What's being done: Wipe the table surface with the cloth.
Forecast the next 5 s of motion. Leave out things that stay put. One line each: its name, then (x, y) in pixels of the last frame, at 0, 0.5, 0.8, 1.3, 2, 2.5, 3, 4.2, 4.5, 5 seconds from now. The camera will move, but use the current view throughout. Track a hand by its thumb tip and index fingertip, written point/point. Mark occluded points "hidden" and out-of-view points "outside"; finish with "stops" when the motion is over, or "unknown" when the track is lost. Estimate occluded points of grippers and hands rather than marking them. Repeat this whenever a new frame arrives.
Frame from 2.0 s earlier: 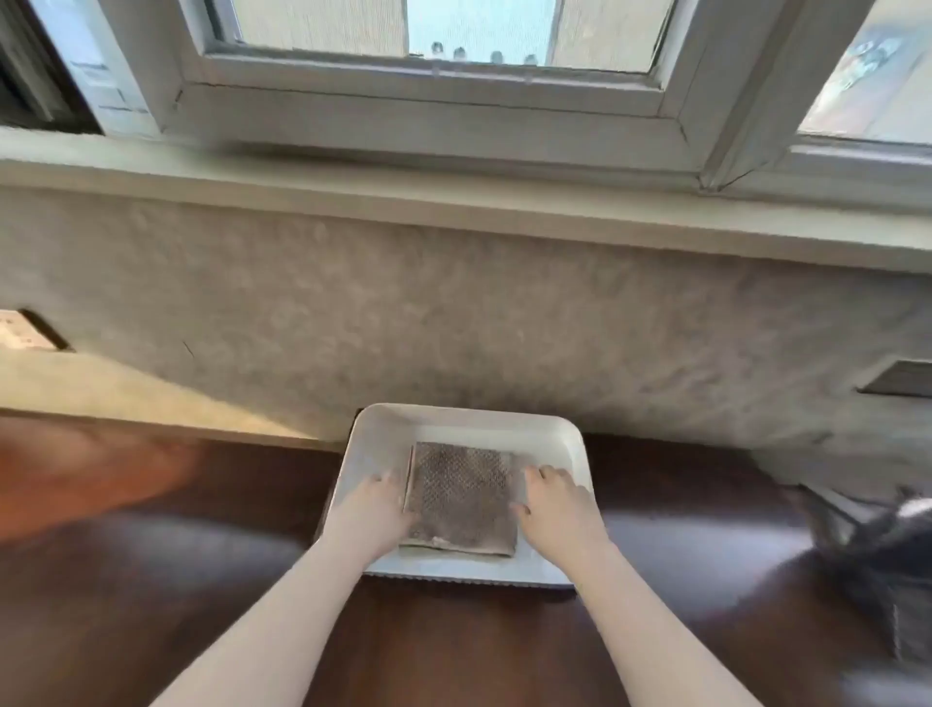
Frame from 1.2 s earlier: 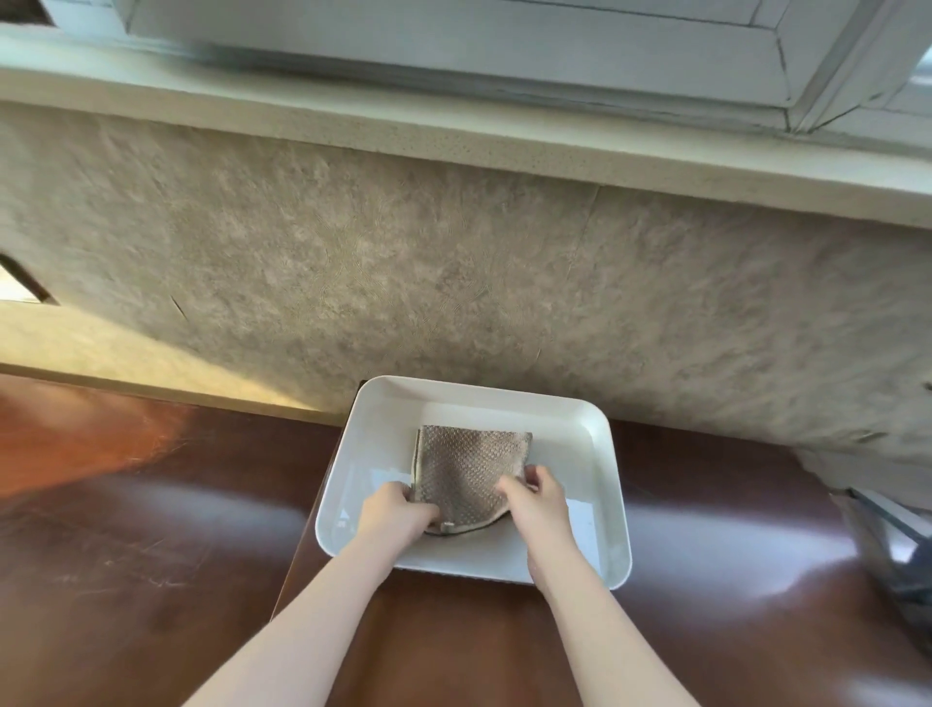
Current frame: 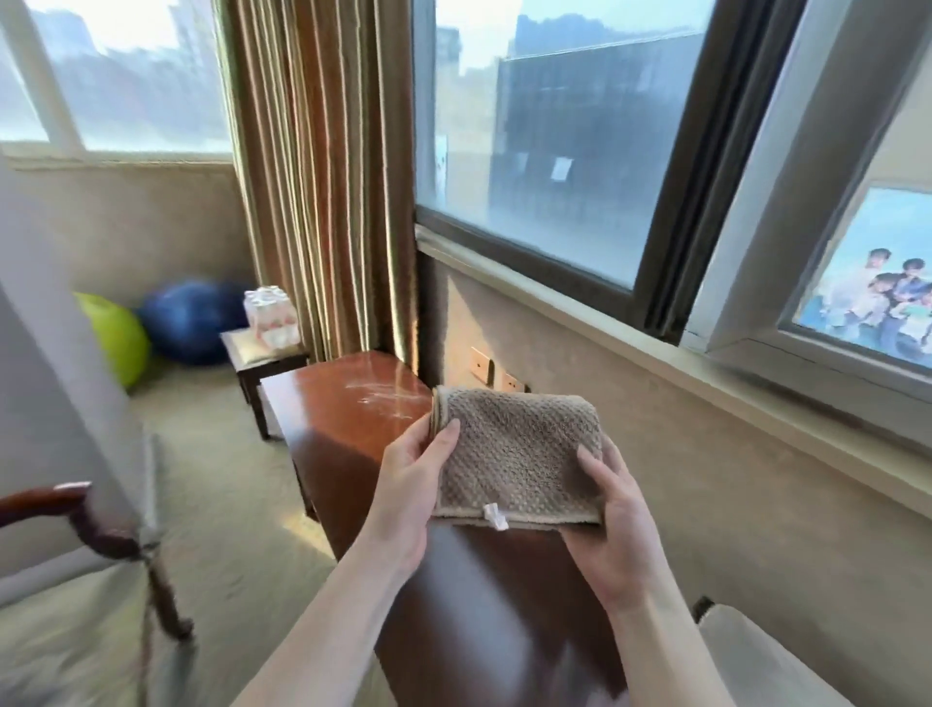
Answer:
folded brown cloth: (517, 458) (243, 359) (224, 333) (282, 305) (345, 348) (356, 417) (370, 425) (364, 387) (397, 399) (338, 415)
left hand: (458, 426)/(477, 414) (179, 345)/(194, 333) (169, 320)/(184, 310) (248, 296)/(254, 285) (316, 353)/(318, 356) (315, 387)/(309, 391) (318, 394)/(313, 388) (304, 396)/(299, 390) stops
right hand: (576, 451)/(566, 416) (287, 348)/(284, 324) (262, 323)/(261, 304) (311, 302)/(309, 288) (359, 340)/(360, 327) (313, 426)/(326, 429) (354, 418)/(367, 406) (352, 377)/(360, 368) (385, 397)/(387, 388) (331, 419)/(321, 403)

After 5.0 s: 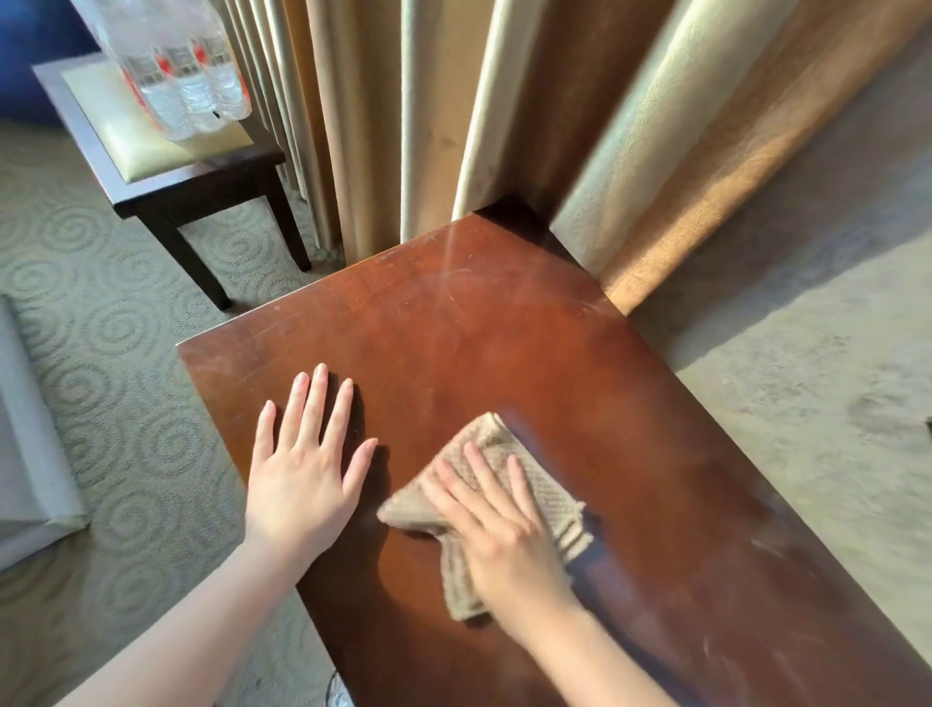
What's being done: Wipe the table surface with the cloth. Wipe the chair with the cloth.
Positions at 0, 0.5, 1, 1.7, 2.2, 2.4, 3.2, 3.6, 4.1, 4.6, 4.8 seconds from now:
folded brown cloth: (488, 513) (503, 577) (634, 377) (609, 425) (642, 468) (644, 439) (321, 310) hidden hidden hidden hidden
left hand: (368, 440)/(342, 383) (369, 440)/(340, 382) (370, 440)/(341, 385) (350, 438)/(339, 383) (351, 439)/(341, 383) (352, 437)/(342, 380) (161, 137)/(238, 211) unknown
right hand: (468, 525)/(430, 470) (476, 584)/(451, 521) (620, 351)/(628, 322) (580, 403)/(588, 364) (614, 474)/(601, 416) (623, 409)/(629, 380) (399, 40)/(428, 127) unknown

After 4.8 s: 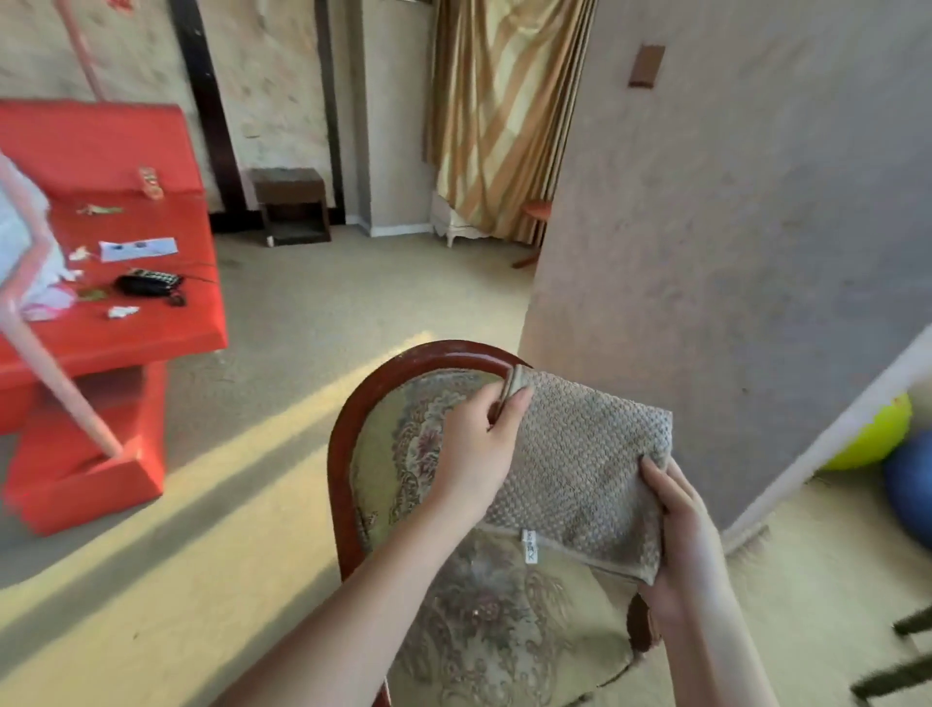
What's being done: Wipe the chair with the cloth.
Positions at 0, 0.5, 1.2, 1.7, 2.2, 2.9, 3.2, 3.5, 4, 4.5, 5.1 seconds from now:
folded brown cloth: (581, 471) (314, 376) (403, 361) (394, 345) (474, 348) (498, 362) (487, 353) (395, 346) (381, 357) (377, 362) (527, 466)
left hand: (530, 389)/(527, 416) (283, 317)/(272, 345) (359, 383)/(349, 356) (369, 402)/(369, 385) (367, 391)/(368, 373) (368, 402)/(367, 384) (367, 402)/(367, 382) (369, 394)/(371, 376) (351, 426)/(345, 390) (351, 439)/(346, 407) (366, 449)/(356, 406)
right hand: (637, 461)/(618, 430) (362, 368)/(356, 348) (412, 355)/(413, 336) (372, 354)/(372, 341) (464, 336)/(466, 340) (493, 345)/(498, 354) (481, 340)/(479, 348) (377, 351)/(372, 351) (361, 363)/(360, 361) (358, 370)/(361, 364) (533, 458)/(536, 451)

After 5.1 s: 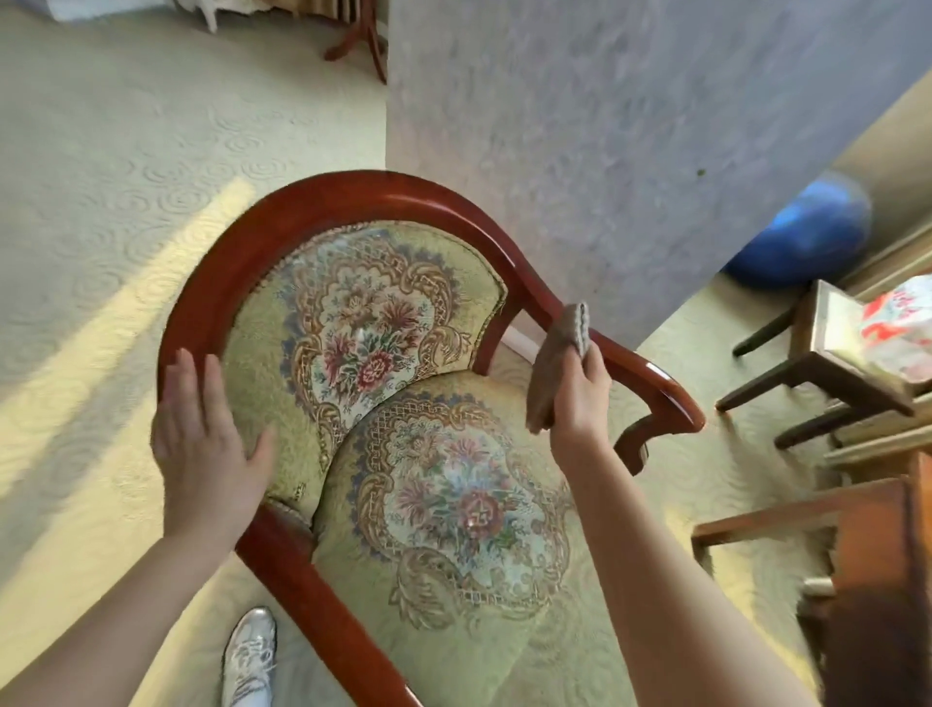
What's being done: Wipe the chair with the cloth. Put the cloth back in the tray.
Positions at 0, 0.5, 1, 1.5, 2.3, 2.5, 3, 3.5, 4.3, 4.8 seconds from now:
folded brown cloth: (558, 364) (554, 506) (497, 484) (555, 498) (404, 486) (413, 543) (508, 493) (476, 494) outside hidden
left hand: (274, 425)/(213, 358) (383, 573)/(342, 612) (373, 582)/(337, 611) (374, 583)/(339, 614) (369, 586)/(338, 611) (370, 582)/(339, 610) (371, 579)/(342, 609) (394, 570)/(375, 581) outside unknown
right hand: (571, 352)/(561, 336) (571, 496)/(560, 488) (469, 471)/(471, 456) (542, 520)/(539, 482) (388, 527)/(373, 495) (426, 595)/(400, 570) (490, 508)/(479, 485) (497, 468)/(482, 461) outside unknown

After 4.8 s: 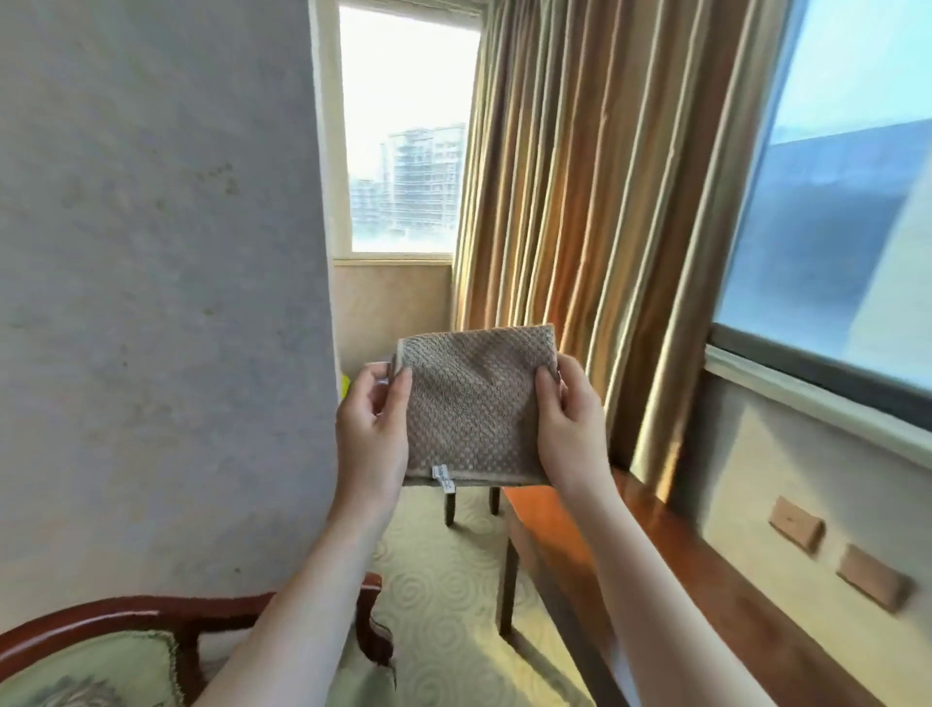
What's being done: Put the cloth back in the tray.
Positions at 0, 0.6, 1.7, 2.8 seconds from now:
folded brown cloth: (476, 407) outside hidden hidden
left hand: (407, 370)/(416, 380) outside unknown

